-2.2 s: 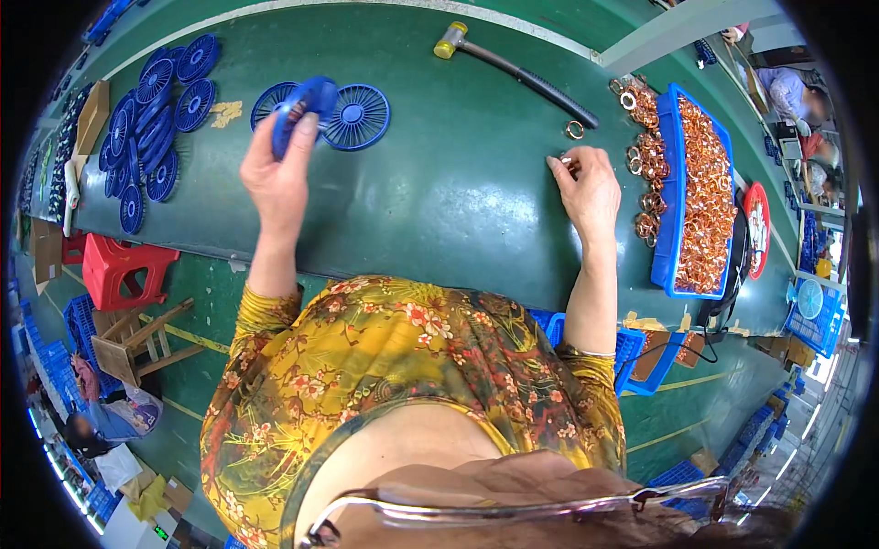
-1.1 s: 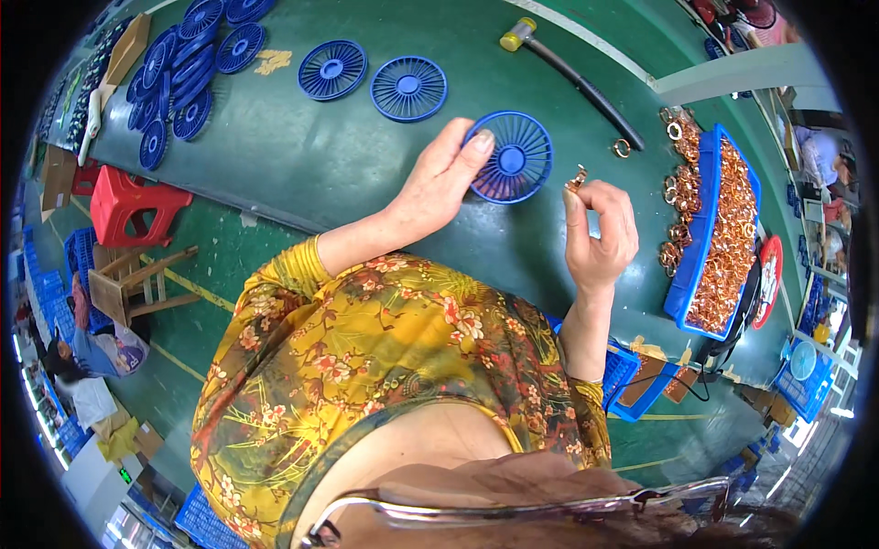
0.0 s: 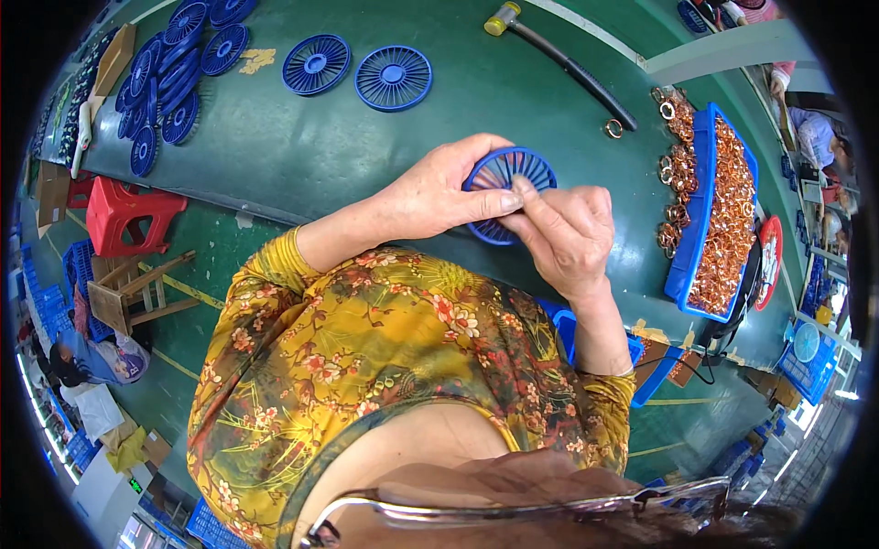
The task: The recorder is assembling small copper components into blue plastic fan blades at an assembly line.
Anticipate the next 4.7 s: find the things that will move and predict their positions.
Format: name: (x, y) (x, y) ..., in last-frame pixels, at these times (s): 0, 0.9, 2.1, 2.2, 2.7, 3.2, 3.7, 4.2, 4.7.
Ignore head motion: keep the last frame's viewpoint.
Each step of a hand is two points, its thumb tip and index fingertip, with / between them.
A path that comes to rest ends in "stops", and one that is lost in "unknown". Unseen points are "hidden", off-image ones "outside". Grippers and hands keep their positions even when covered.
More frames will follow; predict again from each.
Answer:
blue round plastic fan grille: (510, 195) (531, 152) stops
blue round plastic fan grille: (393, 77) (393, 77) (511, 140) (512, 140) (504, 166) (503, 161) (506, 164) (506, 180) (507, 164)
small copper ring: (614, 129) (594, 132) (521, 148) (523, 149) (513, 166) stops
left hand: (518, 199)/(520, 164) (412, 92)/(384, 35) (494, 157)/(484, 132) (499, 151)/(499, 115) (503, 163)/(509, 133) (494, 143)/(505, 132) (493, 143)/(500, 142) (510, 171)/(510, 158) (496, 149)/(494, 142)
right hand: (509, 220)/(519, 184) (586, 146)/(595, 143) (506, 161)/(519, 157) (510, 160)/(529, 144) (494, 186)/(515, 156) (499, 172)/(530, 154) (499, 170)/(526, 155) (498, 203)/(507, 169) (503, 187)/(517, 178)

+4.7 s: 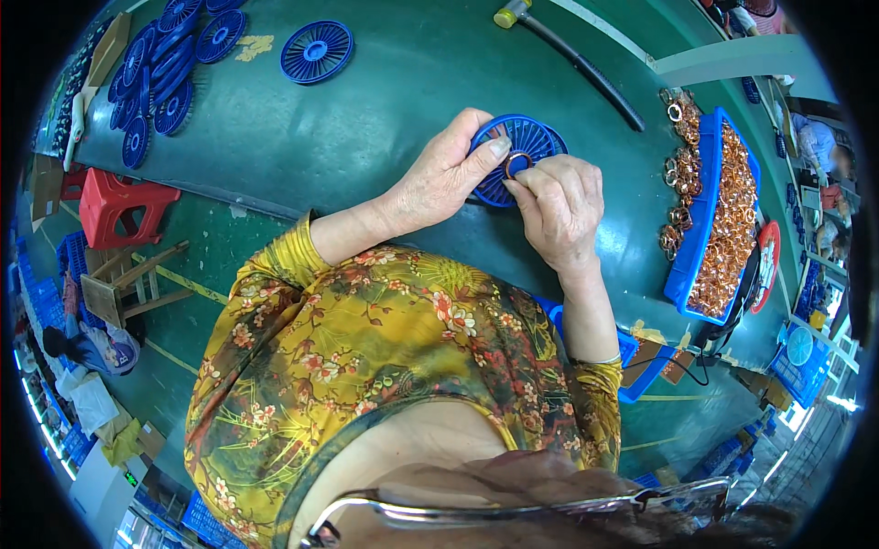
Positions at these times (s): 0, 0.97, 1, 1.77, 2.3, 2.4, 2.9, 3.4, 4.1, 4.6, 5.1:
blue round plastic fan grille: (512, 161) (514, 153) (515, 153) (514, 193) (521, 173) (521, 175) (462, 101) (450, 125) stops
blue round plastic fan grille: (316, 51) (316, 51) (316, 51) (316, 51) (316, 51) (316, 51) (316, 51) (316, 51) (472, 99) (528, 163) (523, 161)
small copper ring: hidden hidden hidden hidden hidden hidden hidden (660, 179) (627, 180) (537, 167) (535, 168)
left hand: (502, 145)/(499, 137) (496, 167)/(500, 143) (497, 169)/(498, 143) (512, 200)/(524, 153) (514, 197)/(521, 146) (512, 200)/(522, 149) (450, 128)/(462, 89) (356, 67)/(320, 20) (445, 89)/(457, 90) (509, 158)/(517, 140) (509, 177)/(516, 130)
right hand: (507, 184)/(524, 176) (508, 163)/(523, 167) (508, 163)/(523, 166) (501, 210)/(521, 181) (525, 185)/(540, 152) (523, 190)/(537, 160) (661, 165)/(674, 174) (667, 175)/(669, 185) (610, 189)/(624, 190) (523, 181)/(537, 181) (521, 173)/(548, 159)

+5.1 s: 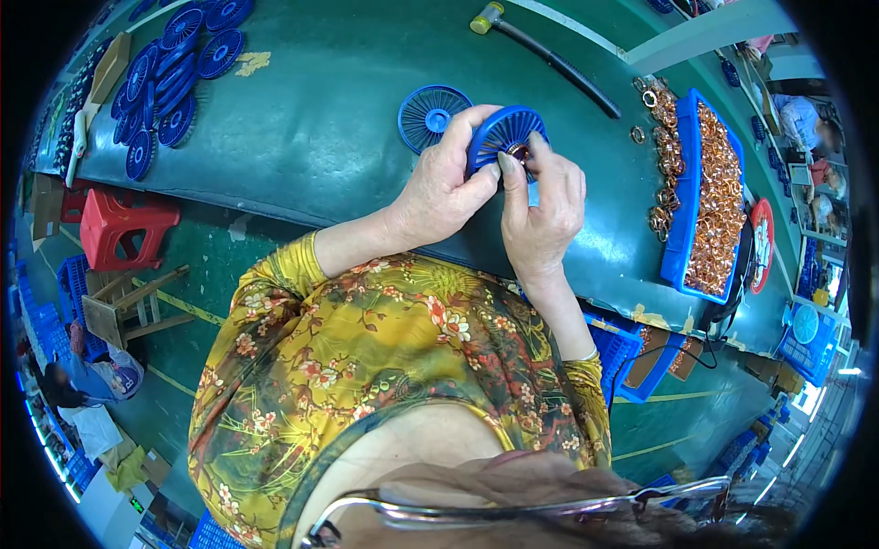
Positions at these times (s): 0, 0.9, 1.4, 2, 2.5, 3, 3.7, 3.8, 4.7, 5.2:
blue round plastic fan grille: (505, 145) (372, 69) (376, 83) stops
blue round plastic fan grille: (220, 54) (220, 54) (220, 54) (217, 45) (456, 94) (492, 118) (502, 161) (499, 174) (369, 66) (325, 75)
small copper ring: (518, 154) (379, 74) hidden hidden hidden hidden hidden hidden hidden hidden
small copper ring: (637, 135) (640, 144) (641, 148) (626, 133) (546, 146) (501, 132) (507, 158) (495, 149) (378, 66) hidden
left hand: (494, 164)/(497, 120) (383, 84)/(369, 49) (339, 67)/(322, 35) (226, 38)/(215, 38) (431, 84)/(423, 82) (479, 128)/(467, 114) (494, 156)/(508, 133) (500, 169)/(510, 144) (380, 80)/(364, 49) (350, 94)/(335, 64)
right hand: (505, 160)/(529, 144) (633, 131)/(650, 132) (643, 140)/(647, 144) (620, 142)/(625, 140) (532, 159)/(545, 155) (492, 152)/(502, 142) (501, 180)/(520, 149) (496, 198)/(511, 165) (656, 141)/(670, 149) (661, 154)/(666, 161)

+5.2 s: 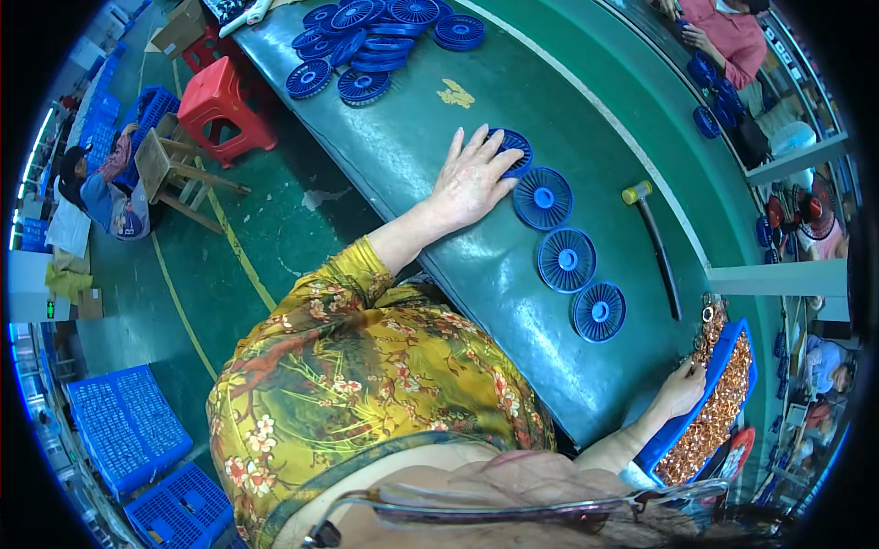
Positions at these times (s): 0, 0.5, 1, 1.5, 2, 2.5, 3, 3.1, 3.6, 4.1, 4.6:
blue round plastic fan grille: (364, 84) (364, 84) (406, 95) (592, 261) (605, 287) (589, 316) (573, 322) (579, 317) (590, 322) (594, 320) (595, 314)
small copper ring: hidden hidden (664, 334) (611, 318) hidden hidden hidden hidden (571, 329) hidden hidden
left hand: (509, 181)/(514, 149) (381, 99)/(353, 82) (395, 116)/(376, 120) (572, 235)/(575, 230) (577, 301)/(579, 280) (587, 318)/(599, 294) (568, 315)/(584, 292) (571, 321)/(589, 294) (567, 332)/(590, 300) (566, 330)/(579, 325) (576, 320)/(591, 302)
right hand: (691, 359)/(692, 367) (671, 351)/(674, 362) (656, 339)/(660, 343) (594, 323)/(609, 330) (595, 296)/(601, 303) (582, 322)/(595, 304) (561, 331)/(578, 309) (571, 330)/(589, 308) (576, 327)/(601, 302) (590, 332)/(617, 319) (588, 336)/(606, 343)

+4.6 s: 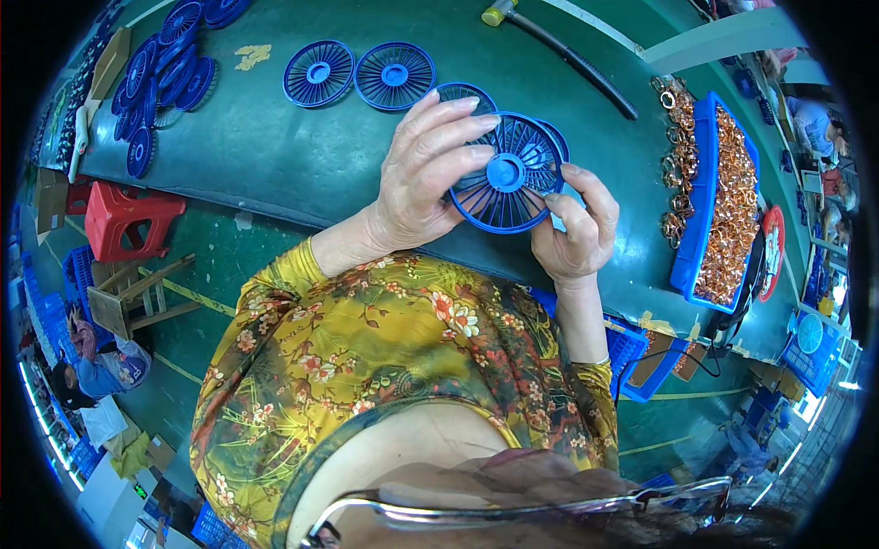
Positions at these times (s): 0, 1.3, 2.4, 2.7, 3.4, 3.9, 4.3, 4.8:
blue round plastic fan grille: (505, 172) (508, 154) (511, 175) (516, 180) (525, 188) (480, 144) (284, 29) (282, 50)
small copper ring: hidden (514, 166) (528, 180) (528, 184) (528, 187) (485, 153) hidden hidden
left hand: (496, 186)/(493, 159) (496, 176)/(491, 153) (494, 163)/(501, 152) (496, 164)/(504, 152) (518, 187)/(521, 156) (473, 162)/(465, 115) (284, 42)/(277, 22) (168, 112)/(126, 128)
right hand: (529, 192)/(549, 193) (506, 182)/(516, 177) (513, 196)/(529, 193) (512, 198)/(531, 199) (518, 206)/(541, 184) (571, 188)/(587, 158) (671, 175)/(670, 181) (650, 171)/(655, 169)

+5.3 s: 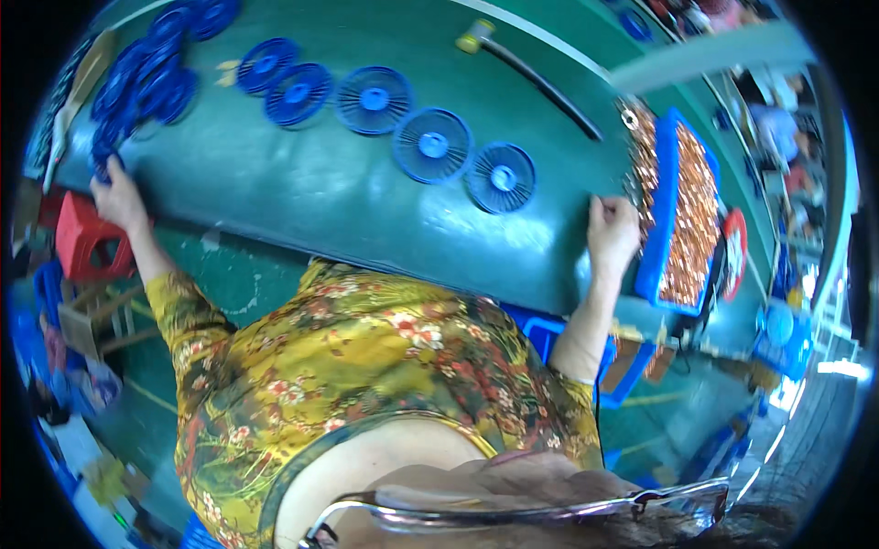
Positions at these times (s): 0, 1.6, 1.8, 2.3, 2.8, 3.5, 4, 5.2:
blue round plastic fan grille: (104, 155) (495, 184) (494, 171) (489, 168) (506, 230) (554, 259) (562, 232) (587, 218)
yellow-headed mallet with black handle: (533, 77) (533, 77) (533, 77) (533, 77) (525, 77) (562, 117) (608, 248) (579, 283)
left hand: (114, 153)/(109, 167) (505, 234)/(508, 194) (515, 234)/(513, 195) (502, 242)/(503, 199) (504, 257)/(509, 225) (527, 270)/(558, 259) (555, 267)/(575, 247) (488, 210)/(539, 136)
right hand: (598, 199)/(605, 208) (496, 220)/(507, 195) (533, 175)/(531, 138) (500, 89)/(501, 68) (507, 66)/(505, 51) (556, 117)/(570, 115) (610, 265)/(612, 250) (580, 310)/(589, 287)

